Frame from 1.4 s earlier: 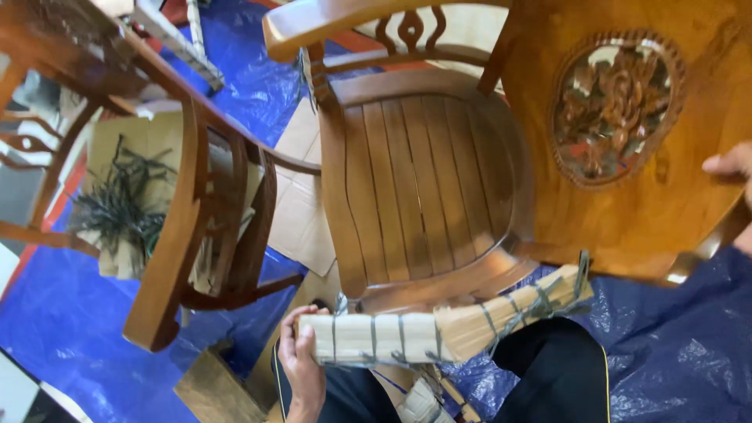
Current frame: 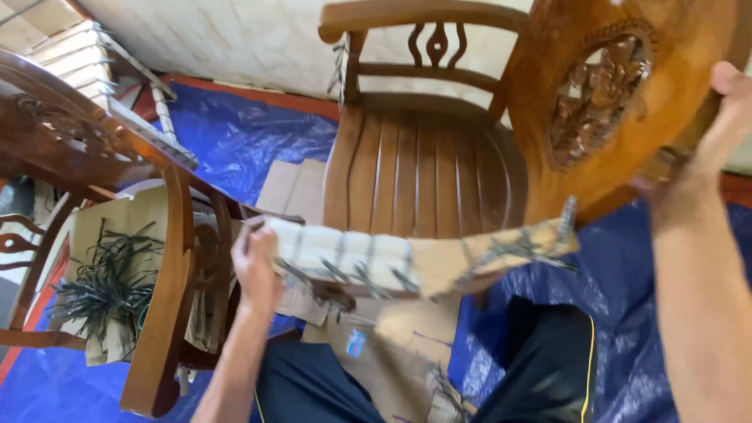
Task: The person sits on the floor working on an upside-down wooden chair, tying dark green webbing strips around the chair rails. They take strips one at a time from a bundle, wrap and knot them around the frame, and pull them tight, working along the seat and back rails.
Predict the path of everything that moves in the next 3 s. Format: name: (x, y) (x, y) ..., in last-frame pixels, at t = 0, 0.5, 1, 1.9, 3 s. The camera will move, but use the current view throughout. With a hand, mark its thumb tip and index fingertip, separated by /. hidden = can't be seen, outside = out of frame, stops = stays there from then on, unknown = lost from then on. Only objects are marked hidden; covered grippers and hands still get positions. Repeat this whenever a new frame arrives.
wooden armchair partly wrapped in cardboard: (429, 188) (439, 217) (439, 232) (414, 215) (427, 162)
left hand: (269, 233)/(275, 227) (318, 312)/(317, 301) (299, 317)/(298, 305) (224, 188)/(236, 184) (279, 13)/(291, 25)

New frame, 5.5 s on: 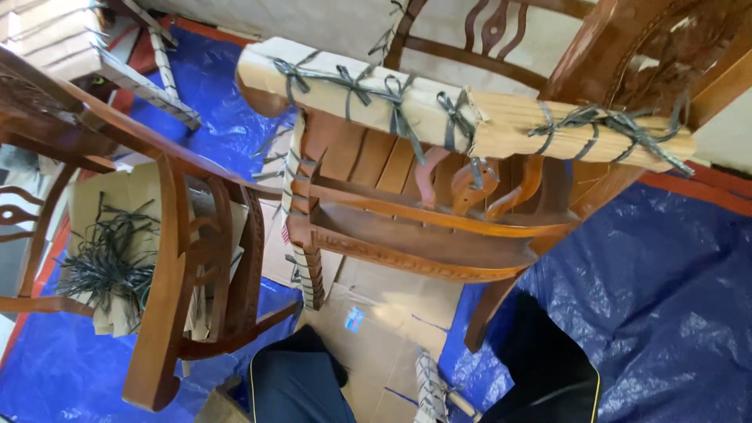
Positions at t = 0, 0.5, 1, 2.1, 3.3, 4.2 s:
wooden armchair partly wrapped in cardboard: (435, 182) (435, 182) (435, 182) (412, 181) (406, 175) (406, 175)
long folded cardboard strip: hidden hidden hidden (187, 228) (132, 247) (364, 269)

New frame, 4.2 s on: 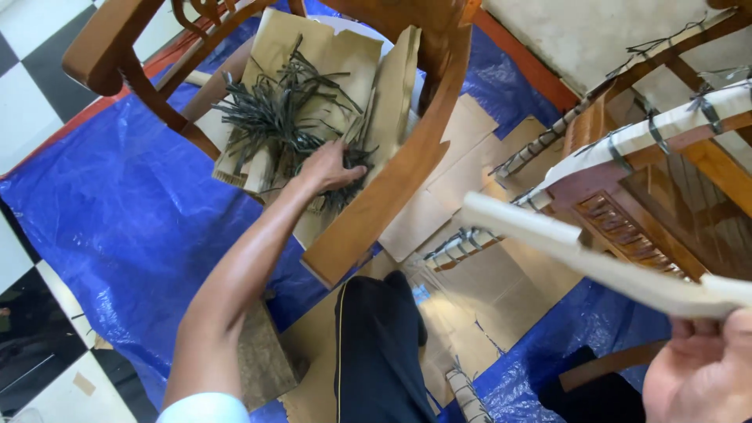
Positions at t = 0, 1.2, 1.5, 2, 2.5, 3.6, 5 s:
long folded cardboard strip: (611, 268) (594, 298) (597, 300) (613, 310) (635, 340) (701, 203) (715, 215)
bundle of dark green strips: (273, 118) (302, 67) (290, 59) (288, 22) (397, 106) (555, 216) (374, 162)
left hand: (359, 169)/(344, 153) (302, 98)/(289, 88) (298, 84)/(288, 77) (264, 20)/(253, 17) (392, 123)/(381, 67) (569, 213)/(548, 168) (388, 188)/(365, 145)
right hand: (739, 317)/(736, 289) (670, 319)/(683, 304) (670, 325)/(683, 312) (685, 333)/(694, 326) (727, 393)/(721, 390) (742, 256)/(749, 267) outside

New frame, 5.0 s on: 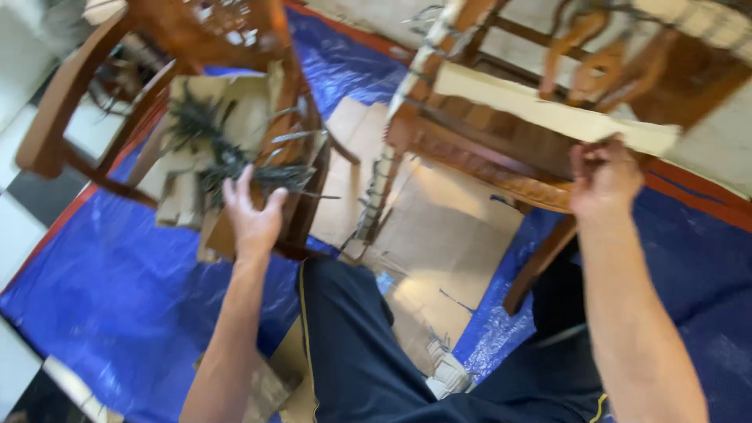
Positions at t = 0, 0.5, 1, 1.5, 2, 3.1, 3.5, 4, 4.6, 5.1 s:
long folded cardboard strip: (555, 115) (554, 120) (563, 118) (556, 119) (557, 125) (568, 124) stops
bundle of dark green strips: (259, 176) (279, 176) (279, 176) (279, 176) (279, 176) (258, 179) (253, 177) (265, 162) (317, 175) (322, 186)
left hand: (283, 193)/(250, 167) (397, 153)/(387, 111) (517, 119)/(526, 84) (511, 118)/(525, 90) (499, 132)/(524, 77) (215, 166)/(215, 176) (258, 177)/(251, 186) (275, 178)/(270, 168) (314, 194)/(315, 184) (322, 204)/(321, 192)
right hand: (621, 135)/(608, 142) (614, 142)/(598, 156) (626, 150)/(667, 136) (590, 145)/(612, 124) (587, 152)/(628, 115) (442, 159)/(436, 154) (302, 203)/(304, 194) (317, 158)/(325, 165) (338, 142)/(335, 143) (370, 116)/(344, 133)

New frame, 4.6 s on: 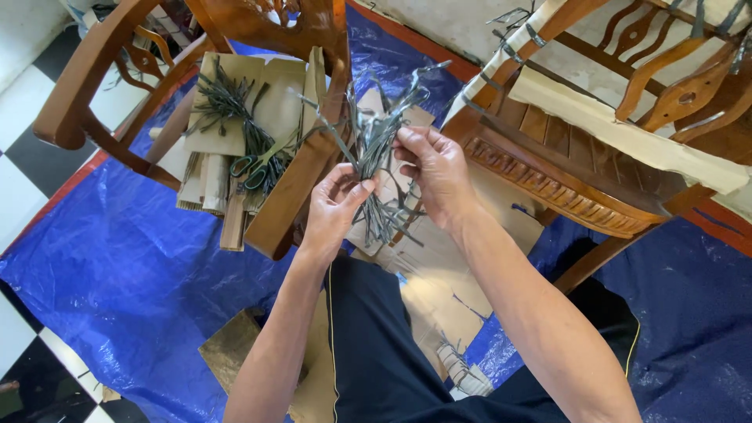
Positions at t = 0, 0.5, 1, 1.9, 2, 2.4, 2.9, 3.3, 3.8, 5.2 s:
bundle of dark green strips: (371, 165) (372, 177) (366, 170) (307, 164) (305, 168) (305, 159) (308, 148) stops
single dark green strip: hidden (401, 147) (502, 132) (625, 256) (626, 268) (627, 315) (616, 316) (573, 230) (538, 146) (555, 126)
left hand: (370, 184)/(370, 173) (374, 195)/(373, 183) (348, 193)/(348, 183) (288, 185)/(270, 177) (283, 186)/(265, 180) (296, 200)/(262, 189) (532, 196)/(536, 170) (574, 137)/(595, 102) (577, 126)/(587, 105) (592, 98)/(575, 95)
right hand: (403, 133)/(398, 134) (446, 110)/(412, 125) (616, 81)/(559, 80) (636, 252)/(600, 249) (632, 266)/(598, 261) (635, 312)/(610, 297) (625, 309)/(617, 304) (578, 218)/(568, 215) (540, 143)/(533, 139) (555, 136)/(546, 136)

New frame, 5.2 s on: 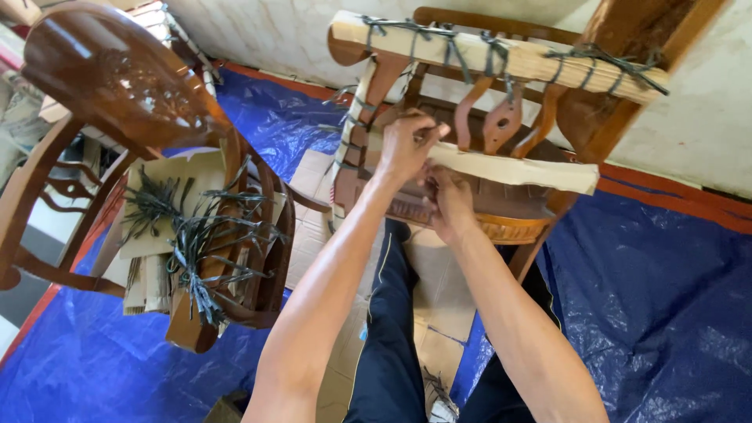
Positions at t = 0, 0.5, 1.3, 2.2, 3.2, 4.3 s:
single dark green strip: (428, 159) (428, 151) (436, 137) (431, 141) stops
left hand: (446, 130)/(434, 129) (449, 137)/(438, 132) (430, 139)/(432, 134) (435, 141)/(436, 134) (434, 119)/(432, 120) (438, 125)/(444, 122)
right hand: (433, 167)/(427, 168) (434, 172)/(431, 172) (442, 90)/(438, 104) (438, 88)/(432, 95) (444, 155)/(456, 147) (424, 173)/(426, 185)

